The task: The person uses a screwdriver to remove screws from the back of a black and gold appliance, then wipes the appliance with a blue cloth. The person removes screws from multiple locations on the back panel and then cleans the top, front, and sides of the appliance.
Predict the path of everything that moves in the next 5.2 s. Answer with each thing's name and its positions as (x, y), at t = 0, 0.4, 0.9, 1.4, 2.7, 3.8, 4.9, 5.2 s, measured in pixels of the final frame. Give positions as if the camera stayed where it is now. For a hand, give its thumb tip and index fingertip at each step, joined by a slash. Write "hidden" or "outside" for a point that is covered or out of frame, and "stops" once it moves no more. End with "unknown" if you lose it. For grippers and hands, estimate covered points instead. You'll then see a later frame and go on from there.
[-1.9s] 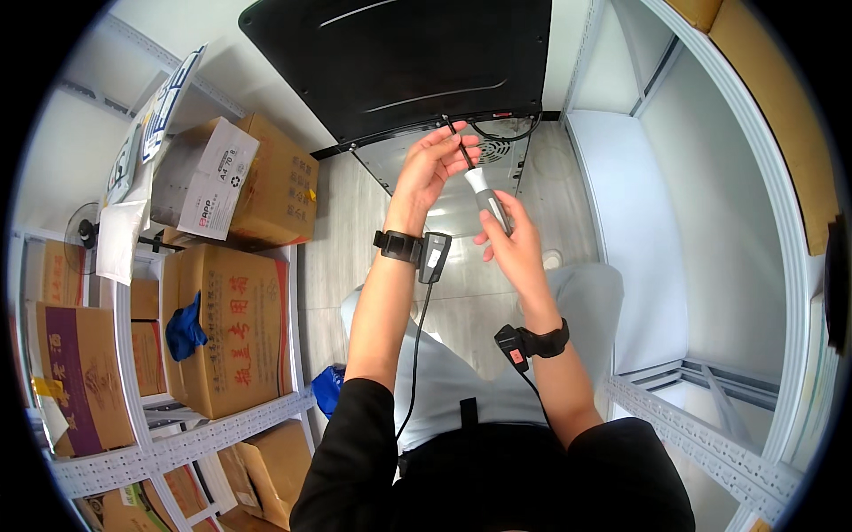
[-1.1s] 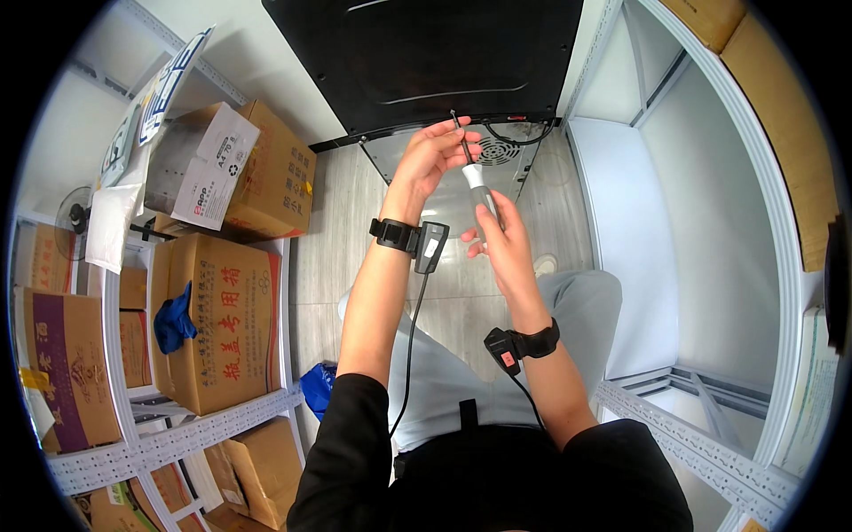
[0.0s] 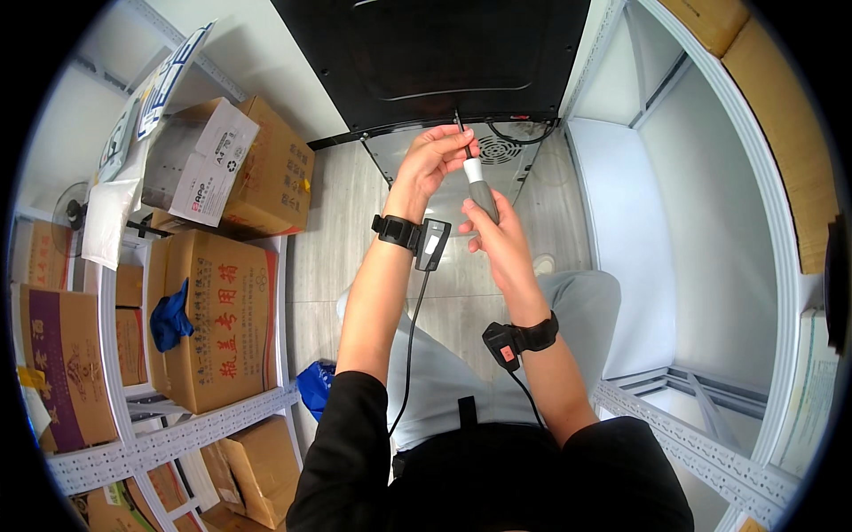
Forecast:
grey and white screwdriver: (475, 176) (477, 193) (415, 190) (398, 184) (396, 192) (392, 194) (398, 192) (398, 192)
left hand: (468, 132)/(464, 129) (464, 141)/(467, 142) (358, 126)/(348, 120) (371, 124)/(356, 103) (377, 134)/(368, 111) (377, 130)/(372, 111) (370, 97)/(366, 84) (367, 91)/(360, 84)
right hand: (470, 198)/(472, 189) (473, 221)/(475, 206) (417, 215)/(419, 203) (399, 207)/(400, 199) (412, 200)/(404, 201) (408, 200)/(393, 208) (400, 208)/(403, 203) (400, 207)/(404, 200)

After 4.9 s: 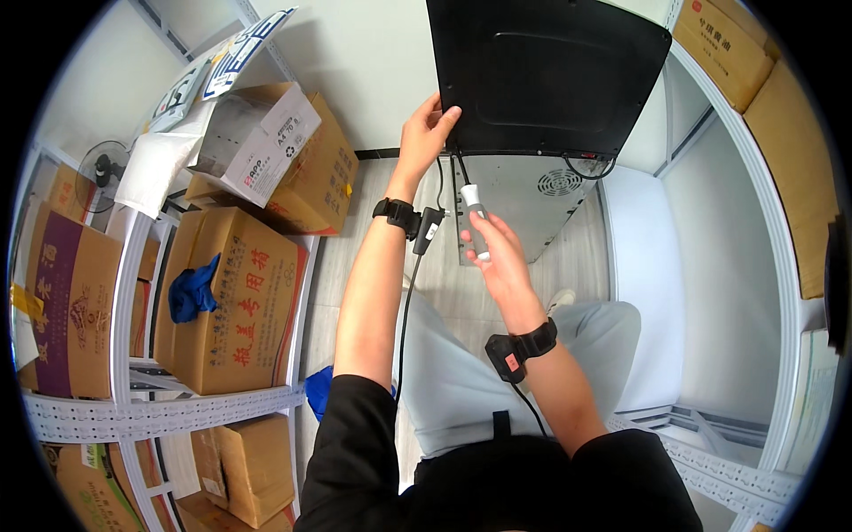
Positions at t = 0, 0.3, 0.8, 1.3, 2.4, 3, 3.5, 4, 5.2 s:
grey and white screwdriver: (471, 201) (472, 200) (468, 200) (490, 215) (563, 252) (551, 248) (591, 244) (610, 244) (508, 253)
left hand: (458, 111)/(451, 99) (454, 105)/(446, 98) (452, 101)/(443, 96) (436, 99)/(431, 96) (401, 95)/(386, 87) (412, 102)/(393, 95) (384, 108)/(370, 110) (440, 151)/(427, 140) (430, 186)/(436, 181)
right hand: (474, 214)/(472, 212) (475, 213)/(473, 210) (486, 207)/(469, 214) (502, 229)/(492, 229) (565, 254)/(564, 260) (551, 249)/(550, 254) (596, 250)/(593, 251) (623, 267)/(616, 253) (519, 285)/(524, 260)

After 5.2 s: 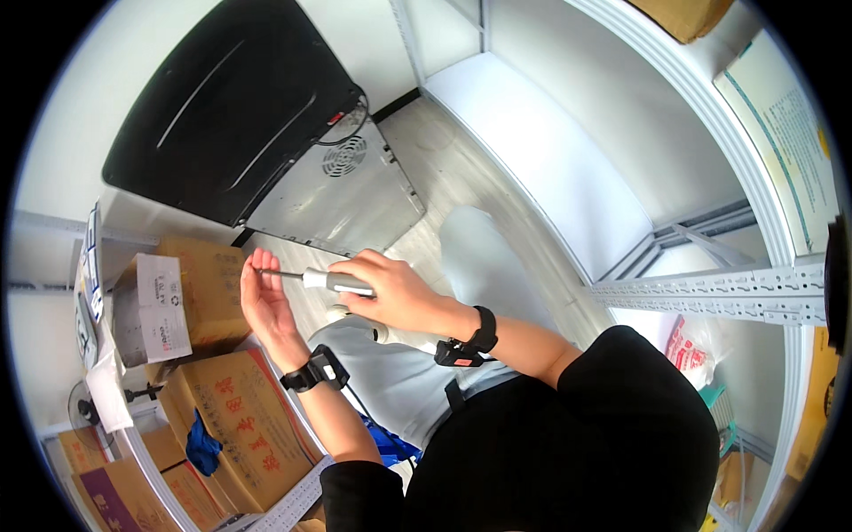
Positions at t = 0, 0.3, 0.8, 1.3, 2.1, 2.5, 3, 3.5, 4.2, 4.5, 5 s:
grey and white screwdriver: (319, 278) (328, 259) (261, 239) (233, 236) (212, 247) (211, 248) stops
left hand: (245, 268)/(251, 255) (241, 234)/(257, 214) (213, 186)/(198, 190) (205, 188)/(196, 188) (205, 187)/(198, 186) (195, 190)/(192, 189) stops
right hand: (351, 295)/(340, 269) (348, 274)/(341, 256) (280, 256)/(280, 239) (243, 256)/(250, 240) (221, 254)/(223, 261) (217, 253)/(215, 258) (215, 249)/(214, 256) (208, 254)/(210, 261) (213, 242)/(212, 248) (210, 246)/(209, 252) (205, 248)/(208, 251)

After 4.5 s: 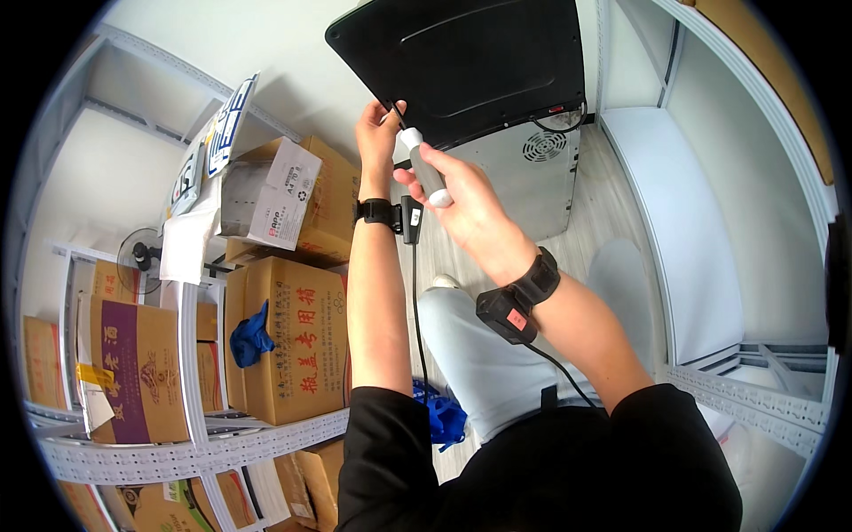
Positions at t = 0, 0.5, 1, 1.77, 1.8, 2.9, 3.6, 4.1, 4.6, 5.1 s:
grey and white screwdriver: (415, 148) (415, 147) (417, 150) (429, 154) (433, 156) (600, 260) (638, 233) (644, 246) (613, 286) (625, 242)
left hand: (403, 100)/(398, 102) (405, 101)/(398, 100) (404, 102)/(397, 101) (402, 104)/(396, 101) (402, 103)/(395, 100) (452, 220)/(449, 220) (472, 236)/(473, 237) (524, 244)/(525, 246) (531, 254)/(531, 254) (550, 229)/(552, 229)
right hand: (424, 147)/(413, 153) (418, 146)/(412, 152) (422, 151)/(413, 158) (439, 149)/(424, 154) (443, 152)/(428, 157) (598, 254)/(600, 260) (634, 226)/(632, 232) (644, 245)/(645, 253) (616, 291)/(616, 291) (629, 245)/(627, 249)

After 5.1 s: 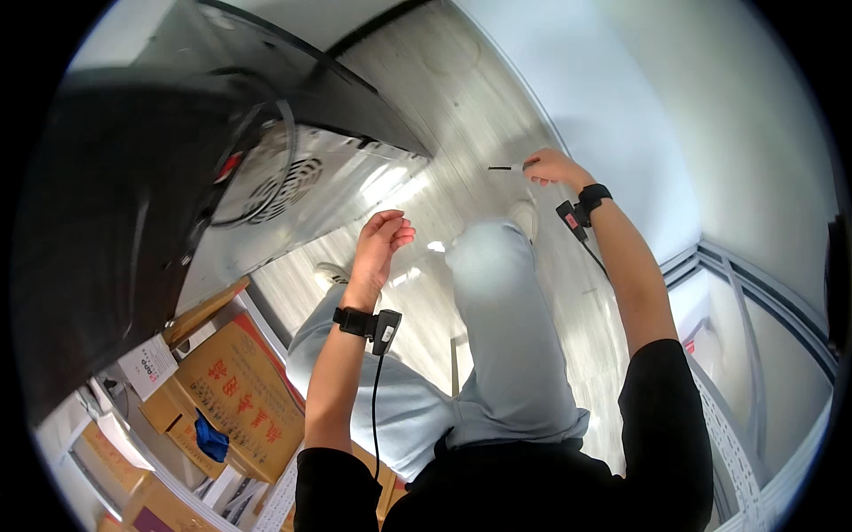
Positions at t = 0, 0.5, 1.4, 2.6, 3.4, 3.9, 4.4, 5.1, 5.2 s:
grey and white screwdriver: (520, 168) (411, 311) (300, 427) (278, 457) (256, 450) (121, 503) hidden (77, 482) (80, 487)
left hand: (397, 219)/(402, 211) (273, 266)/(298, 230) (197, 388)/(193, 357) (152, 388)/(154, 370) (118, 401)/(120, 383) unknown
right hand: (527, 175)/(526, 174) (459, 343)/(427, 289) (334, 444)/(302, 415) (325, 465)/(281, 458) (292, 468)/(275, 438) (175, 513)/(128, 516) unknown

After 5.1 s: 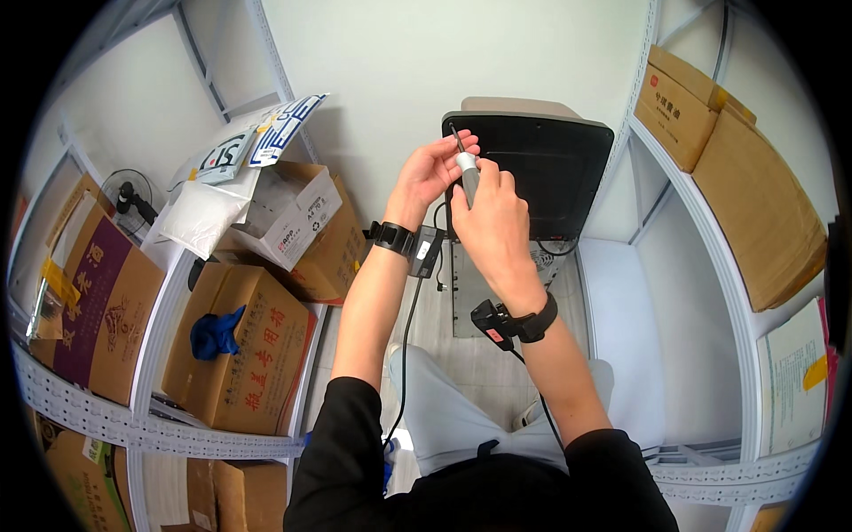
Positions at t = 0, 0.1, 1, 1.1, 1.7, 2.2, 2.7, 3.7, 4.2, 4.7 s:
left hand: (452, 138)/(465, 132) (452, 138)/(463, 133) (463, 133)/(460, 110) stops
right hand: (463, 194)/(480, 167) (463, 198)/(478, 166) (462, 185)/(486, 176) (462, 180)/(489, 166) (466, 187)/(497, 176) (461, 187)/(483, 169) (465, 188)/(489, 176) (460, 184)/(483, 169) stops

